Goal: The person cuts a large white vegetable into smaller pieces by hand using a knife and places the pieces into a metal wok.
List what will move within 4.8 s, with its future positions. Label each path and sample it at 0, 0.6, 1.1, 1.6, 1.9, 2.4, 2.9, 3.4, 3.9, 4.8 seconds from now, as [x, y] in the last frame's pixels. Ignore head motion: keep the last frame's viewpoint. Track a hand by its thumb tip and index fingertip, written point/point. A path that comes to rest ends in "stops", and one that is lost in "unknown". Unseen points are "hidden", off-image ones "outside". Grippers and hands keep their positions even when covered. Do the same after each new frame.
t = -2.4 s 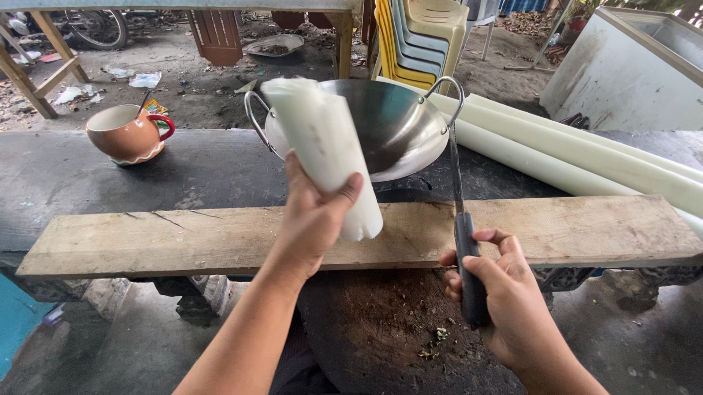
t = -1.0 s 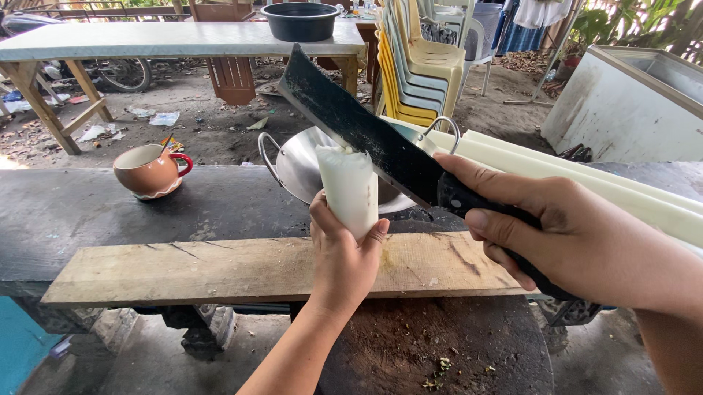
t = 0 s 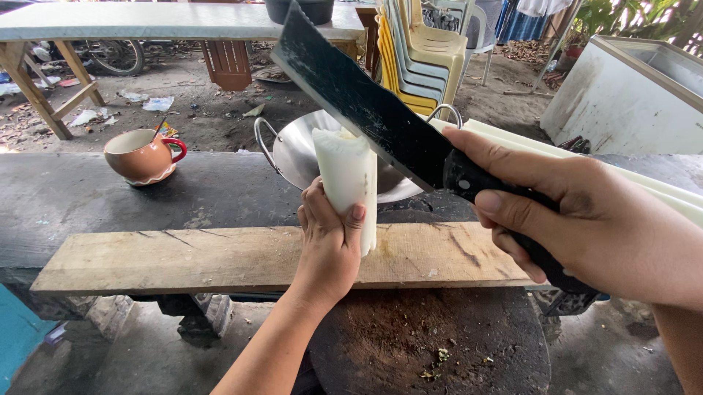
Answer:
large black-handled knife: [423, 154] [413, 154] [409, 151] [410, 154] [411, 168] [413, 190] [412, 189] [410, 173] [419, 180] [409, 199]
right hand: [470, 199]/[449, 136] [456, 205]/[443, 136] [455, 199]/[445, 135] [453, 202]/[440, 139] [450, 209]/[433, 145] [456, 241]/[438, 178] [452, 238]/[440, 179] [448, 227]/[438, 164] [454, 221]/[437, 157] [444, 242]/[430, 185]

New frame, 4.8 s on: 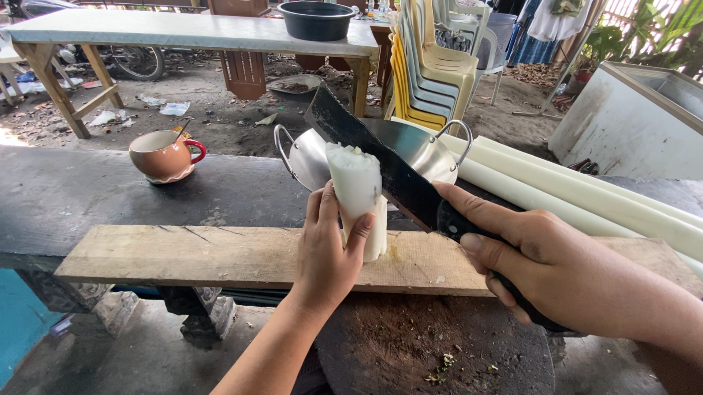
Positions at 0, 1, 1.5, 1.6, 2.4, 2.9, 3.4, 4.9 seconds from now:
large black-handled knife: [423, 203] [421, 214] [419, 216] [419, 217] [417, 258] [450, 188] [453, 172] [386, 258]
large white vegetable stalk section: [358, 197] [355, 212] [352, 213] [351, 212] [354, 212] [321, 206] [320, 213] [328, 207]
left hand: [374, 217]/[340, 182] [376, 233]/[336, 195] [374, 233]/[336, 197] [372, 233]/[335, 198] [388, 225]/[340, 188] [350, 206]/[324, 184] [306, 191]/[309, 175] [367, 224]/[313, 184]
right hand: [455, 244]/[442, 191] [462, 260]/[442, 204] [475, 259]/[449, 206] [478, 259]/[449, 207] [449, 285]/[422, 236] [485, 240]/[486, 201] [479, 211]/[484, 185] [407, 288]/[388, 247]

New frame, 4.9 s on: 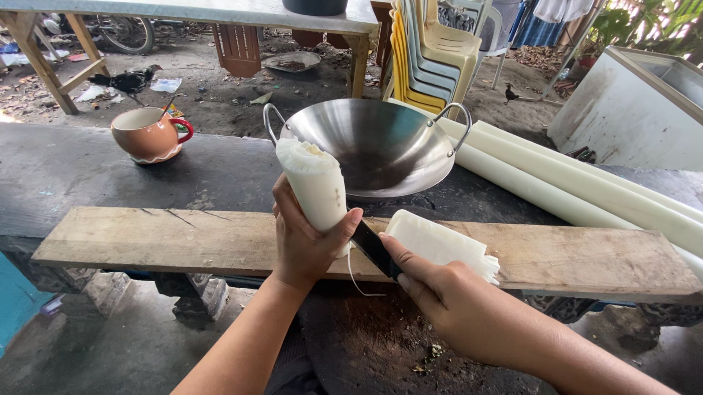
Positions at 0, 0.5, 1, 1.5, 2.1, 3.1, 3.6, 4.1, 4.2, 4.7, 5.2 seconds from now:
large black-handled knife: [376, 250] [371, 258] [415, 164] [431, 173] [435, 168] [458, 186] [468, 193] stops
large white vegetable stalk section: [316, 194] [303, 193] [257, 196] [278, 203] [286, 201] [295, 202] [299, 208] [304, 211] [305, 212] [315, 215] [323, 172]
white vegetable slab with frayed end: [442, 246] [442, 246] [442, 246] [442, 246] [442, 246] [442, 246] [430, 243] [433, 232] [434, 220] [354, 195] [361, 149]
small white vegetable end chunk: hidden [344, 217] [344, 217] [344, 217] [344, 217] [344, 217] [344, 217] [344, 217] [344, 217] [345, 219] [347, 172]
left hand: [358, 212]/[301, 169] [349, 213]/[314, 191] [264, 193]/[257, 183] [276, 198]/[277, 185] [288, 197]/[288, 183] [294, 199]/[298, 183] [297, 196]/[298, 192] [301, 199]/[299, 195] [301, 199]/[299, 196] [311, 203]/[308, 201] [320, 155]/[316, 158]
right hand: [398, 282]/[379, 237] [390, 293]/[372, 241] [448, 204]/[445, 168] [456, 205]/[455, 172] [460, 205]/[460, 172] [484, 209]/[485, 189] [431, 287]/[428, 203] [436, 268]/[436, 199] [437, 255]/[445, 194] [357, 202]/[370, 188] [369, 147]/[362, 152]

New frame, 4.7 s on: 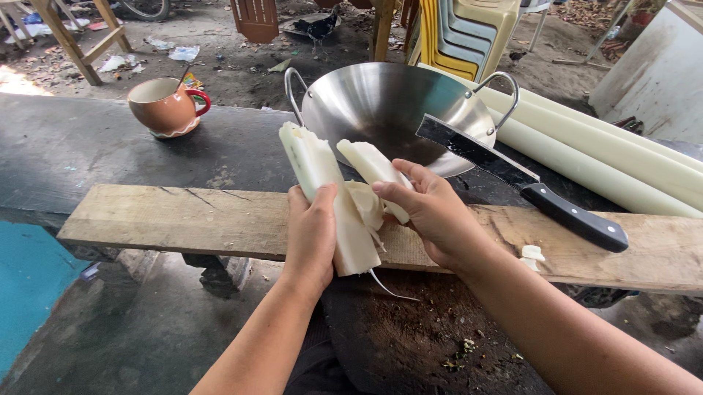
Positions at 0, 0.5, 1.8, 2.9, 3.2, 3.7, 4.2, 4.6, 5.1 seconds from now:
large white vegetable stalk section: [332, 197] [340, 148] [362, 98] [484, 65] [483, 65] [477, 76] [479, 86] [465, 87] [454, 108]
white vegetable slab with frayed end: [376, 176] [385, 122] hidden hidden hidden [386, 156] [386, 156] hidden hidden
small white vegetable end chunk: [367, 204] [370, 150] hidden [367, 154] stops
left hand: [328, 185]/[324, 181] [337, 129]/[331, 132] [336, 72]/[358, 74] [458, 33]/[473, 44] [460, 28]/[476, 44] [465, 49]/[452, 37] [473, 72]/[454, 57] [461, 72]/[447, 48] [446, 99]/[423, 67]
right hand: [380, 184]/[392, 166] [393, 118]/[384, 124] [430, 93]/[399, 108] [534, 56]/[474, 66] [535, 57]/[481, 79] [540, 35]/[539, 15] [497, 37]/outside [485, 38]/[512, 4] [467, 62]/[490, 25]

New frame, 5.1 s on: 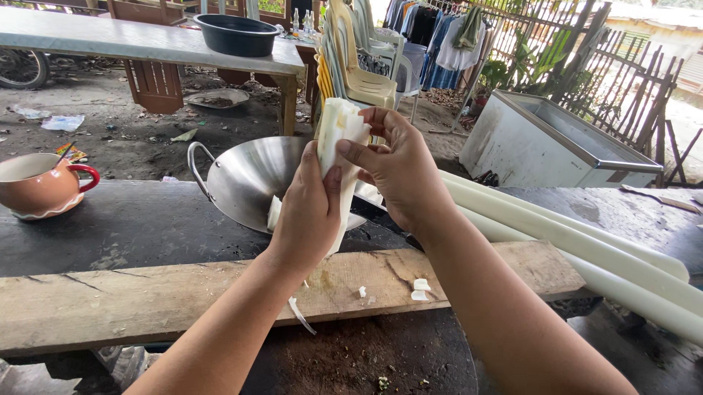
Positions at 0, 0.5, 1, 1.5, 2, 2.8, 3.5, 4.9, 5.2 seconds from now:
large white vegetable stalk section: [341, 173] [352, 169] [354, 167] [349, 167] [352, 167] [350, 172] [346, 173] [336, 202] [336, 199]
left hand: [333, 167]/[316, 143] [345, 163]/[330, 137] [347, 140]/[347, 124] [349, 121]/[361, 132] [351, 144]/[356, 130] [362, 157]/[365, 141] [363, 160]/[364, 155] [356, 205]/[355, 180] [357, 196]/[351, 177]
right hand: [341, 143]/[356, 117] [351, 139]/[367, 116] [359, 130]/[364, 110] [369, 146]/[360, 115] [375, 130]/[360, 125] [366, 137]/[350, 127] [364, 144]/[348, 120] [344, 186]/[337, 175] [354, 175]/[340, 178]

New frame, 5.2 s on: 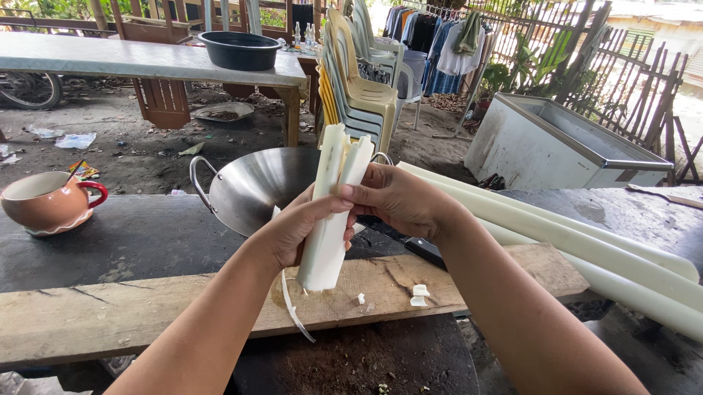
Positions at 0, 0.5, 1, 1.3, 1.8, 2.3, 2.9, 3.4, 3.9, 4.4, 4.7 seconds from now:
large white vegetable stalk section: [332, 208] [337, 177] [337, 172] [324, 152] [314, 151] [307, 145] [296, 158] [302, 186] [322, 212] [246, 201] [234, 206]
paddle-shaped white vegetable layer: hidden hidden hidden [344, 170] [385, 182] [393, 185] [391, 185] [368, 185] [338, 186] [250, 177] [239, 182]
small white vegetable scraps: [420, 295] [420, 295] [420, 295] [420, 295] [420, 295] [420, 295] [420, 295] [420, 295] [420, 295] [419, 291] [427, 277]
left hand: [351, 205]/[347, 187] [351, 145]/[351, 173] [345, 151]/[346, 160] [327, 139]/[353, 159] [294, 139]/[327, 142] [287, 136]/[324, 145] [283, 144]/[312, 158] [292, 172]/[279, 155] [344, 203]/[325, 182] [255, 188]/[244, 170] [242, 193]/[232, 176]
right hand: [347, 185]/[335, 189] [347, 170]/[335, 160] [352, 146]/[339, 152] [355, 145]/[341, 152] [415, 159]/[388, 155] [423, 171]/[405, 168] [419, 177]/[402, 174] [383, 163]/[361, 165] [352, 159]/[343, 159] [433, 313]/[404, 296] [399, 282]/[388, 276]

